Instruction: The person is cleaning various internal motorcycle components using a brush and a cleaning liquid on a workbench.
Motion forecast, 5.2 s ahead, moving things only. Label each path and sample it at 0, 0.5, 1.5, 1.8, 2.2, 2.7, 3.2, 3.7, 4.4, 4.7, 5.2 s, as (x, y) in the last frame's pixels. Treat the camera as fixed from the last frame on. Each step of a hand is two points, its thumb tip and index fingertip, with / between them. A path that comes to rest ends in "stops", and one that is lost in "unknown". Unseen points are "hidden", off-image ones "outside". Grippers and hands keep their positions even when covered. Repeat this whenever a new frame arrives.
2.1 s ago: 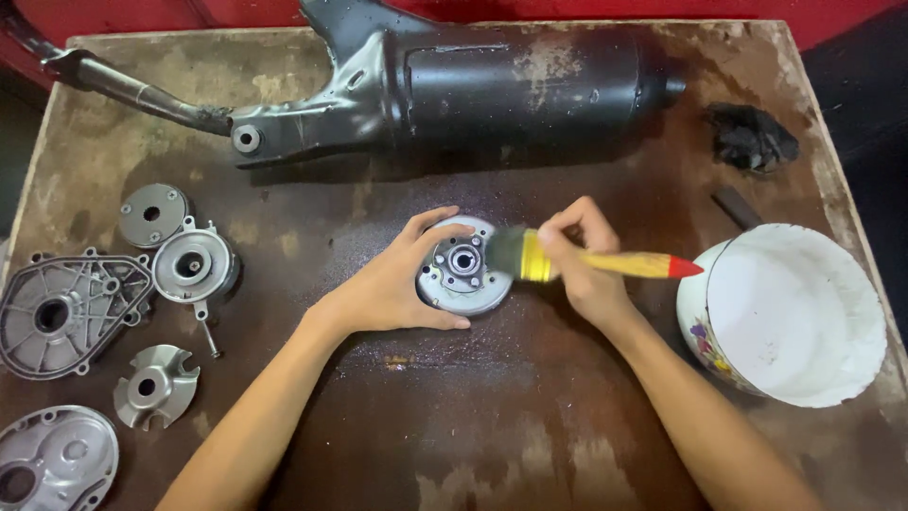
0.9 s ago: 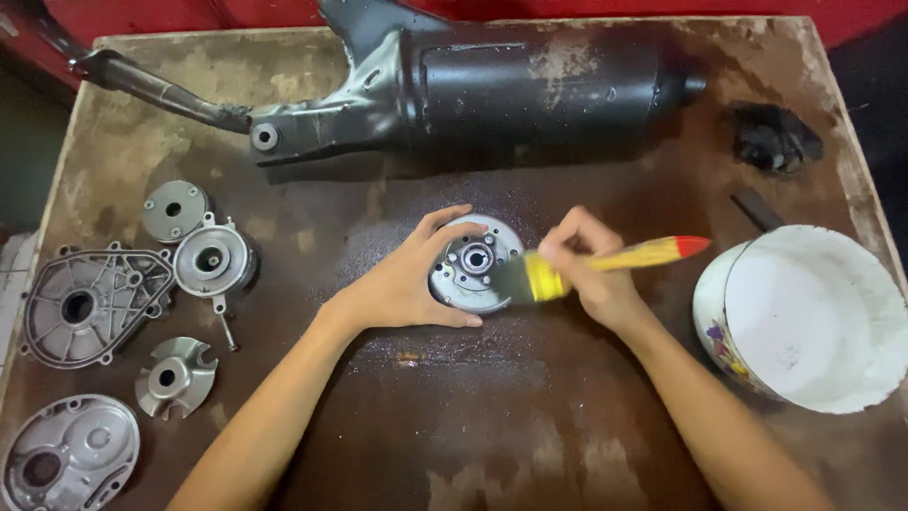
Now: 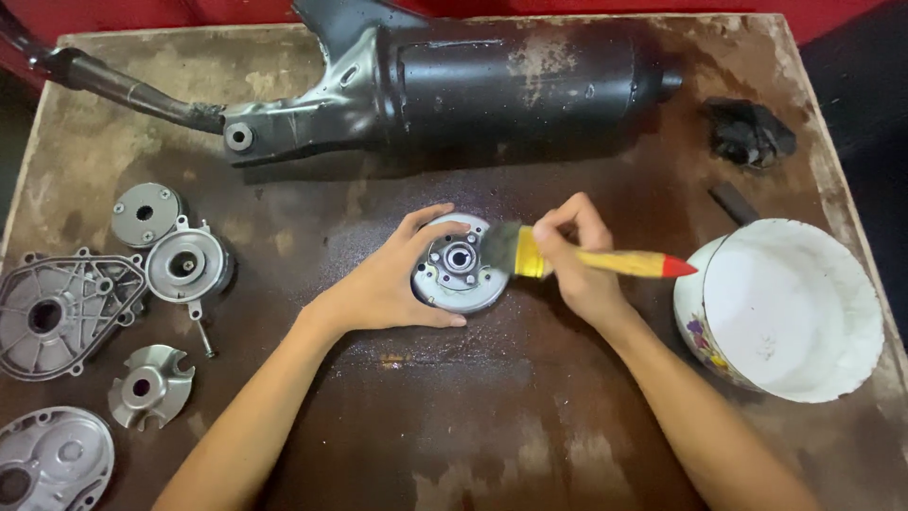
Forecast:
yellow paintbrush with red tip: (585, 258) (581, 262) (581, 251) (583, 251) (579, 265) (582, 266) (573, 276) (506, 275) (477, 232) (479, 222) (478, 232)
left hand: (455, 331)/(467, 228) (456, 329)/(466, 227) (455, 329)/(464, 226) (456, 329)/(465, 226) (455, 329)/(464, 225) (455, 329)/(464, 227) (455, 329)/(464, 226) (455, 332)/(447, 205) (459, 322)/(440, 190) stops
right hand: (546, 228)/(553, 231) (535, 235)/(544, 239) (532, 233)/(540, 237) (539, 228)/(546, 231) (532, 242)/(547, 243) (538, 235)/(548, 236) (526, 248)/(534, 250) (458, 255)/(463, 242) (428, 235)/(439, 233) (437, 218)/(452, 228) (433, 242)/(443, 246)

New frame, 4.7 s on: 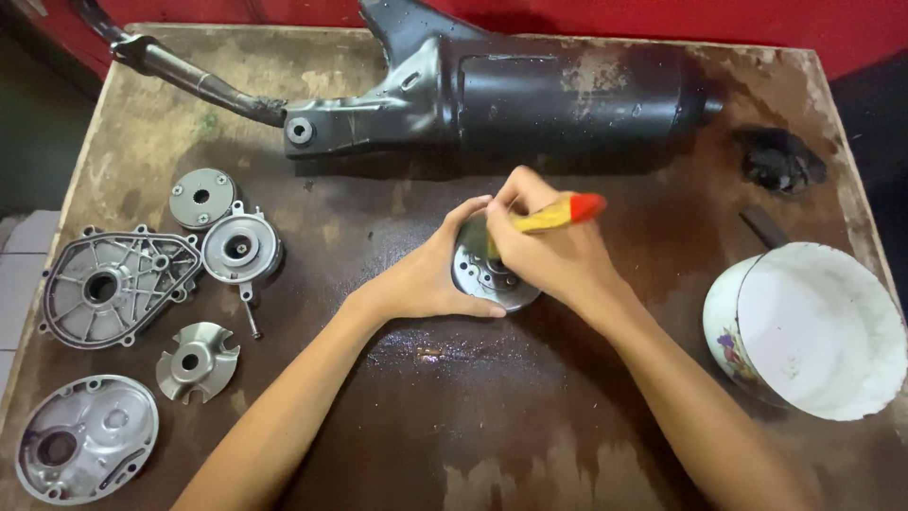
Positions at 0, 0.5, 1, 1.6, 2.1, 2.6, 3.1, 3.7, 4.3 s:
yellow paintbrush with red tip: (525, 224) (523, 234) (519, 236) (522, 226) (528, 230) (585, 258) (618, 282) (624, 278) (638, 278)
left hand: (497, 320)/(485, 196) (497, 318)/(490, 197) (495, 319)/(487, 197) (499, 318)/(492, 195) (497, 317)/(486, 196) (496, 315)/(489, 198) (495, 320)/(497, 244) (508, 336)/(492, 260) (518, 325)/(501, 263)
right hand: (485, 218)/(497, 229) (479, 241)/(487, 245) (484, 231)/(493, 239) (483, 226)/(492, 234) (491, 226)/(500, 235) (536, 238)/(543, 246) (567, 258)/(572, 266) (576, 254)/(584, 263) (605, 239)/(607, 243)

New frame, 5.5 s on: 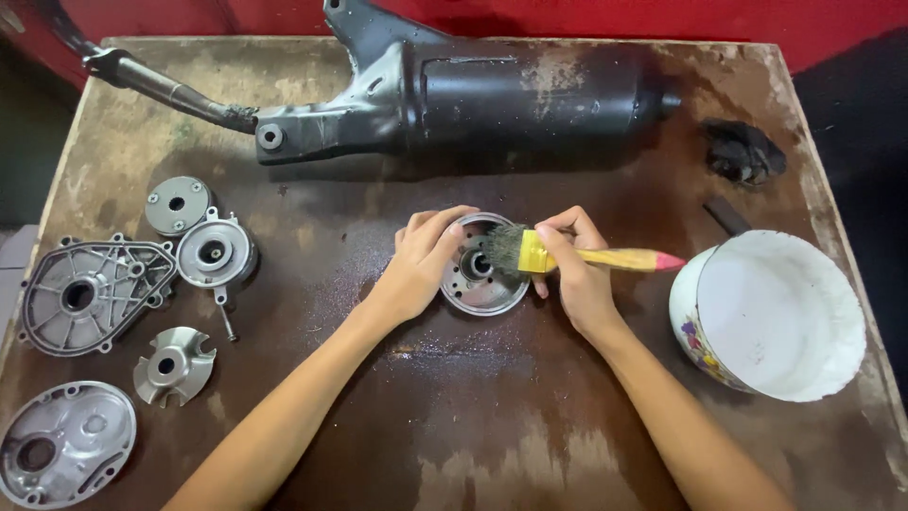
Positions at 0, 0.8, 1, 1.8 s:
yellow paintbrush with red tip: (582, 257) (817, 289) (889, 285) (507, 257)
left hand: (455, 227)/(468, 212) (477, 327)/(477, 206) (490, 319)/(481, 208) (488, 321)/(475, 220)
right hand: (545, 230)/(546, 234) (778, 279)/(779, 282) (826, 247)/(826, 246) (488, 243)/(499, 241)

